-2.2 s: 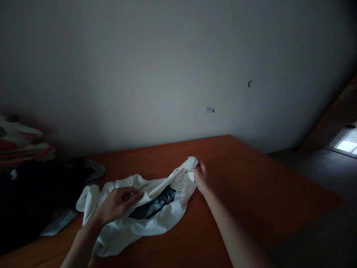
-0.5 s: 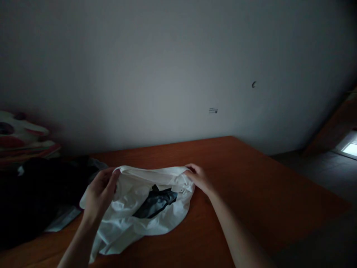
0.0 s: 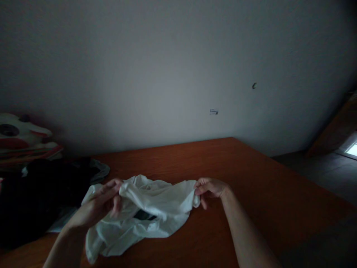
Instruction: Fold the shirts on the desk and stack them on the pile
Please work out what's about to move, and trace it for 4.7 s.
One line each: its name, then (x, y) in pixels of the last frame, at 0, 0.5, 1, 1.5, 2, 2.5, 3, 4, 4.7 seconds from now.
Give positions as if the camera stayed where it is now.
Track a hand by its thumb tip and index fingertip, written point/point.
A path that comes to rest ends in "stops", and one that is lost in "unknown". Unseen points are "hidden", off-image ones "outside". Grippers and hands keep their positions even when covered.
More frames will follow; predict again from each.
white T-shirt with dark print: (147, 210) (152, 200) (155, 184) (154, 182) (159, 186) (162, 190) (157, 195) (149, 203) (152, 214)
left hand: (119, 184)/(121, 187) (148, 191)/(143, 183) (128, 184)/(130, 176) (124, 175)/(120, 178) unknown
right hand: (193, 191)/(195, 198) (172, 188)/(174, 179) (189, 173)/(185, 168) (164, 192)/(164, 194) (199, 161)/(194, 181) (182, 178)/(182, 176) (195, 162)/(195, 171) (214, 162)/(210, 160) (188, 174)/(189, 176)

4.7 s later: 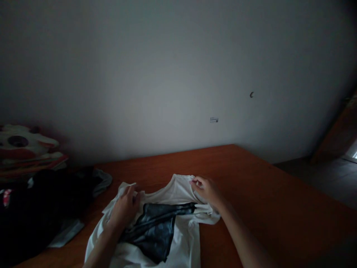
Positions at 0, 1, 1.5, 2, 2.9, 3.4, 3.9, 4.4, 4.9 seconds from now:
white T-shirt with dark print: (155, 227) (155, 227) (155, 228) (154, 228) (157, 214) (159, 213) (168, 213) stops
left hand: (138, 194)/(140, 189) (135, 201)/(137, 201) (133, 195)/(135, 188) (137, 192)/(137, 213) (142, 200)/(137, 192) (125, 201)/(119, 208) unknown
right hand: (192, 183)/(192, 185) (195, 180)/(195, 173) (192, 196)/(186, 193) (199, 177)/(197, 183) (187, 190)/(188, 188) (204, 189)/(195, 183) (202, 180)/(197, 178) (189, 188)/(183, 189) (189, 189)/(184, 190)

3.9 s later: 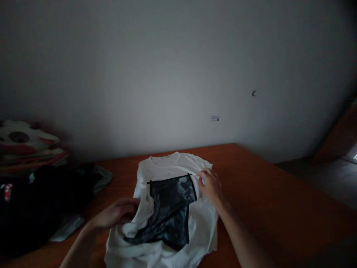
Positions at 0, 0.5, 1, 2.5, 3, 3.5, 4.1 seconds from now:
right hand: (202, 178)/(197, 176) (188, 186)/(183, 186) (188, 187)/(183, 187) (187, 189)/(182, 190) (187, 189)/(182, 190) (188, 188)/(183, 188) (203, 179)/(205, 177)

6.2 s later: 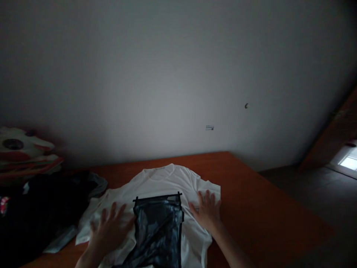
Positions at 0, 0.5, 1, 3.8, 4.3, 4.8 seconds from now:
white T-shirt with dark print: (158, 227) (158, 230) (158, 219) (159, 226) (159, 222) (156, 228)
right hand: (192, 205)/(201, 193) (181, 196)/(183, 185) (174, 191)/(179, 177) (203, 264)/(194, 251) (199, 244)/(195, 243) (213, 194)/(211, 200)

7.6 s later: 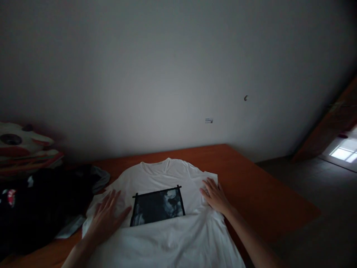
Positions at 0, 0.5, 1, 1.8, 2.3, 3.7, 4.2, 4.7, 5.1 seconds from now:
white T-shirt with dark print: (159, 214) (169, 205) (169, 203) (169, 205) (168, 205) (167, 207) stops
right hand: (201, 190)/(201, 181) (203, 176)/(203, 176) (187, 181)/(190, 174) (179, 186)/(178, 184) (122, 234)/(117, 229) (124, 233)/(123, 224) (119, 237)/(118, 222) (143, 195)/(148, 181) (145, 194)/(144, 191)

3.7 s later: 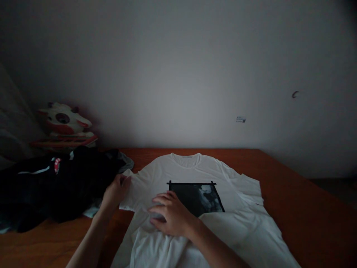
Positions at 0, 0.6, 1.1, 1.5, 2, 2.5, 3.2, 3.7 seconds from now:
left hand: (128, 178)/(126, 181) (130, 176)/(129, 171) (150, 178)/(150, 178) (157, 192)/(155, 181) (158, 196)/(155, 179) (154, 190)/(153, 183) (153, 190)/(153, 187) (146, 195)/(156, 185)
right hand: (149, 225)/(148, 214) (146, 229)/(144, 211) (169, 187)/(173, 174) (172, 187)/(170, 184) (179, 183)/(177, 183) (180, 180)/(183, 185) (184, 188)/(182, 181) (156, 210)/(160, 188)

